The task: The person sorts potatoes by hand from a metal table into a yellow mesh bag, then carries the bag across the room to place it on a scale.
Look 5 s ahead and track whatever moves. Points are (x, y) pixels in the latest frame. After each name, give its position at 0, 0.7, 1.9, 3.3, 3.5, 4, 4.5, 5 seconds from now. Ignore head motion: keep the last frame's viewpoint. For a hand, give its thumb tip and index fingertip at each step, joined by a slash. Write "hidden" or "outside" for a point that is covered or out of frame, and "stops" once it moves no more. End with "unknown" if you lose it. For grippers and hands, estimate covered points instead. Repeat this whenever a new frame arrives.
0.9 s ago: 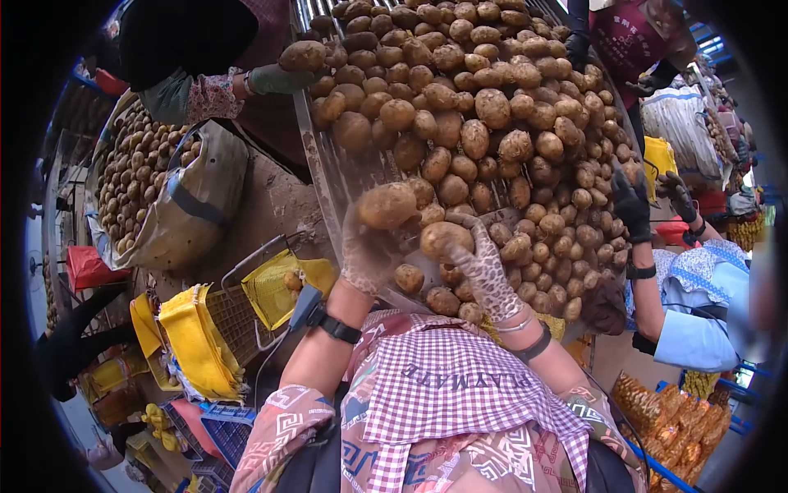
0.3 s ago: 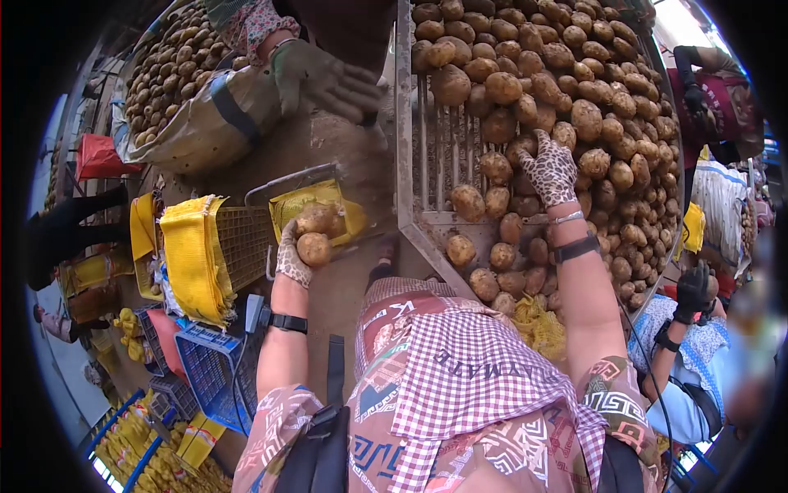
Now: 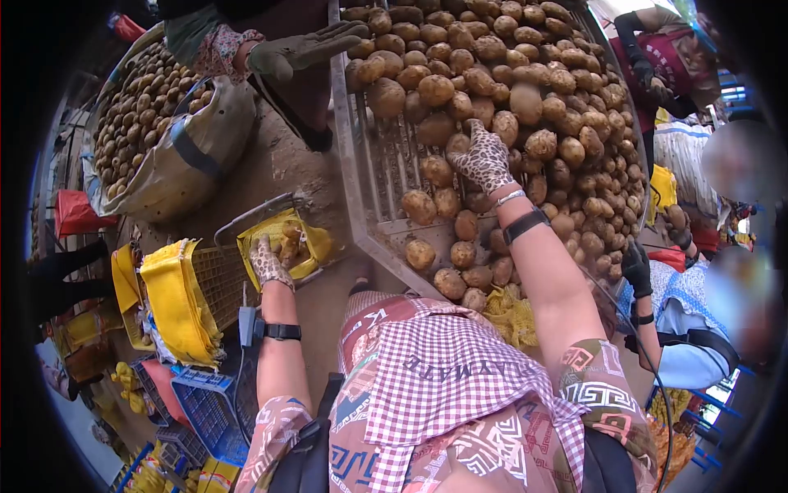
brown potato: hidden hidden hidden (545, 154) (562, 207) hidden hidden hidden
large oblong potato: hidden hidden hidden (529, 133) (520, 129) (524, 142) (424, 241) (268, 265)
pale round potato: hidden hidden hidden (582, 151) (582, 151) (573, 147) (515, 256) (286, 271)
left hand: (266, 234)/(267, 234) (410, 185)/(435, 194) (385, 248)/(378, 225) (518, 165)/(509, 132) (515, 148)/(513, 111) (515, 126)/(519, 131) (408, 214)/(433, 205) (256, 257)/(267, 249)
right hand: (454, 153)/(467, 126) (530, 236)/(527, 217) (539, 293)/(551, 279) (541, 159)/(546, 142) (585, 189)/(568, 187) (563, 153)/(580, 140) (522, 216)/(495, 204) (287, 243)/(289, 234)

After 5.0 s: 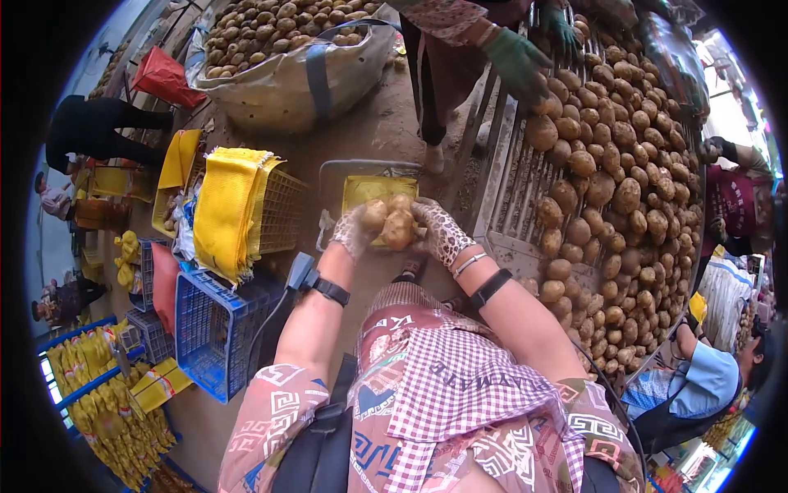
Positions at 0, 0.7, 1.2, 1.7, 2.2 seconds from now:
metal bag holder frame: (363, 197) (363, 197) (363, 197) (370, 201) (367, 228)
left hand: (364, 202)/(375, 201) (342, 203)/(335, 208) (364, 205)/(359, 209) (356, 204)/(361, 207) (354, 205)/(359, 210)
right hand: (414, 205)/(412, 199) (476, 220)/(486, 201) (334, 278)/(347, 268) (312, 236)/(317, 232) (310, 294)/(317, 313)

